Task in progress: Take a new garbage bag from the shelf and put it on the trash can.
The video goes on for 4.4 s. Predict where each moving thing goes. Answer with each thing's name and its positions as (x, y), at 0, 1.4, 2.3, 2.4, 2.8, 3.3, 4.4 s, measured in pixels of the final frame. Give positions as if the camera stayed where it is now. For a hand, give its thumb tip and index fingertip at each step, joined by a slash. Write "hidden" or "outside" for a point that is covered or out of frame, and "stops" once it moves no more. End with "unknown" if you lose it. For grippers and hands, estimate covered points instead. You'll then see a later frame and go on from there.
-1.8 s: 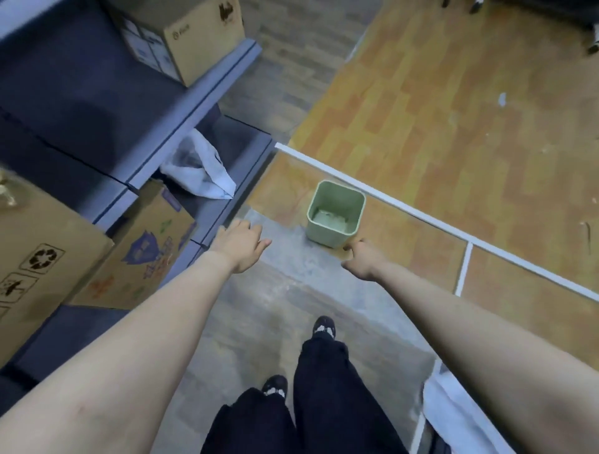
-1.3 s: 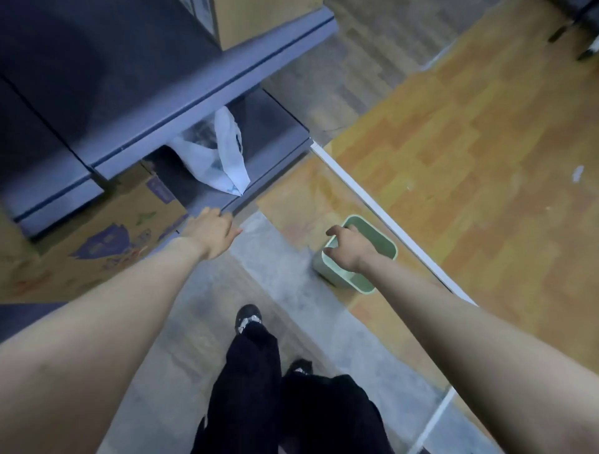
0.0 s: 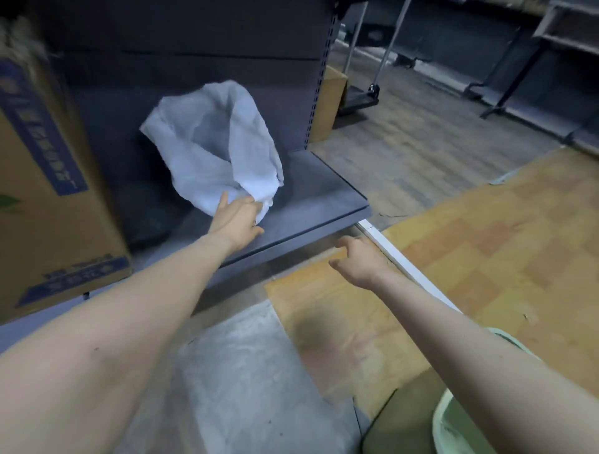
white plastic bag with blue print: (215, 150) (376, 288) outside outside outside outside outside
left hand: (261, 225)/(256, 213) (462, 242)/(476, 173) (474, 243)/(481, 236) (492, 255)/(475, 253) (500, 348)/(505, 341) (441, 414)/outside outside
right hand: (332, 258)/(337, 241) (473, 234)/(503, 242) outside outside outside outside outside

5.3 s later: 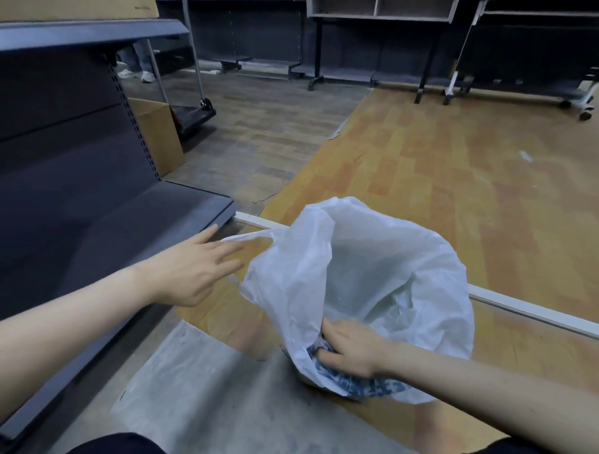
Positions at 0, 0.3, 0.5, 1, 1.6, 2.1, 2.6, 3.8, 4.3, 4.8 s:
white plastic bag with blue print: (360, 298) (370, 301) (370, 307) (374, 312) (359, 313) (361, 318) (362, 321) (364, 320) (342, 302) (342, 299)
light green trash can: (342, 346) (342, 346) (342, 346) (342, 346) (342, 346) (342, 346) (342, 346) (342, 346) (333, 336) (329, 338)
left hand: (212, 270)/(230, 263) (304, 261)/(310, 236) (321, 279)/(324, 240) (315, 284)/(301, 240) (295, 253)/(278, 260) (316, 277)/(312, 253) (316, 280)/(324, 250) (361, 350)/(351, 312) (277, 297)/(306, 284) (338, 324)/(335, 322)
right hand: (311, 348)/(300, 310) (304, 342)/(295, 325) (329, 315)/(313, 310) (341, 348)/(317, 312) (354, 305)/(352, 301) (363, 247)/(365, 255) (357, 239)/(362, 254) (358, 253)/(373, 244) (404, 293)/(404, 299) (387, 257)/(402, 276)

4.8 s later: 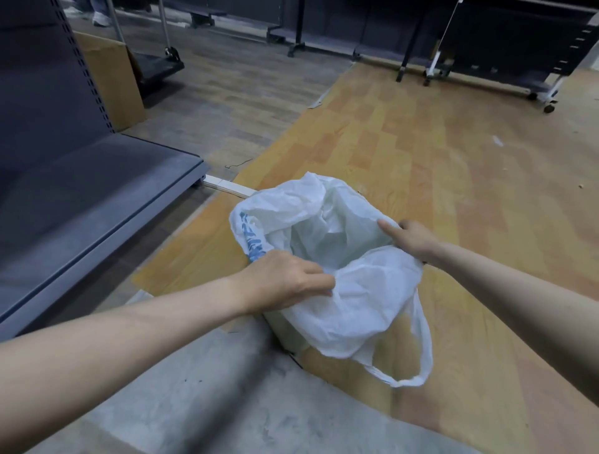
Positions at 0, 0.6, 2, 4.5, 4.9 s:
left hand: (327, 285)/(324, 283) (352, 275)/(339, 285) (331, 294)/(310, 282) unknown
right hand: (379, 219)/(392, 241) (389, 224)/(382, 241) (359, 271)/(376, 280) unknown

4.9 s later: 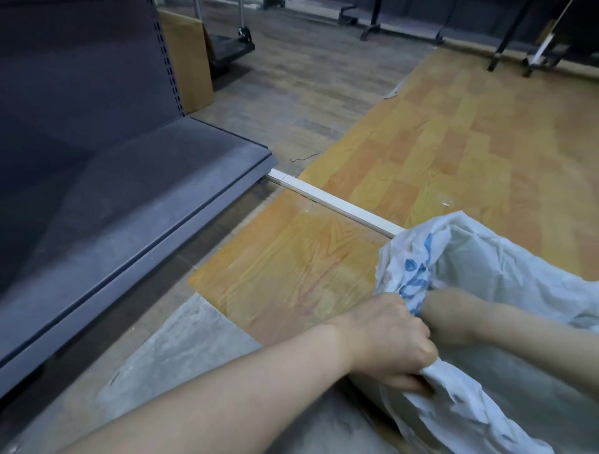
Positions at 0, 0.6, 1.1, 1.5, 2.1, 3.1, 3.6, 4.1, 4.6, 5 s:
white plastic bag with blue print: hidden (520, 363) (522, 362) (502, 361) (512, 372) (505, 338) (511, 346) (489, 326) (490, 328) (484, 323)
light green trash can: hidden (485, 398) (490, 394) (474, 390) (487, 402) (485, 373) (486, 377) (473, 363) (478, 364) (476, 359)

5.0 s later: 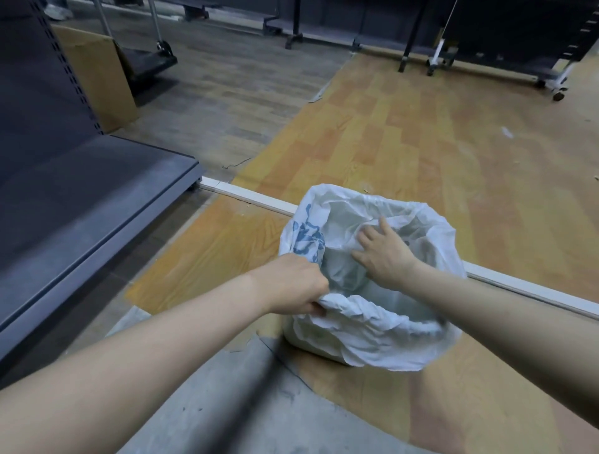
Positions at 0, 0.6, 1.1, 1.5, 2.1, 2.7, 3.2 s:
white plastic bag with blue print: (373, 278) (369, 277) (344, 260) (325, 244) (255, 212) (208, 188) (201, 195)
light green trash can: (360, 304) (354, 306) (334, 294) (322, 278) (256, 243) (209, 225) (207, 229)
left hand: (324, 303)/(308, 289) (343, 318)/(319, 282) (315, 311)/(341, 261) (286, 279)/(285, 271) (164, 227)/(182, 232) (141, 211)/(164, 211) (159, 238)/(167, 226)
right hand: (362, 271)/(348, 247) (382, 258)/(362, 212) (418, 236)/(419, 228) (371, 244)/(388, 210) (273, 252)/(285, 247) (219, 230)/(238, 234) (217, 242)/(231, 231)

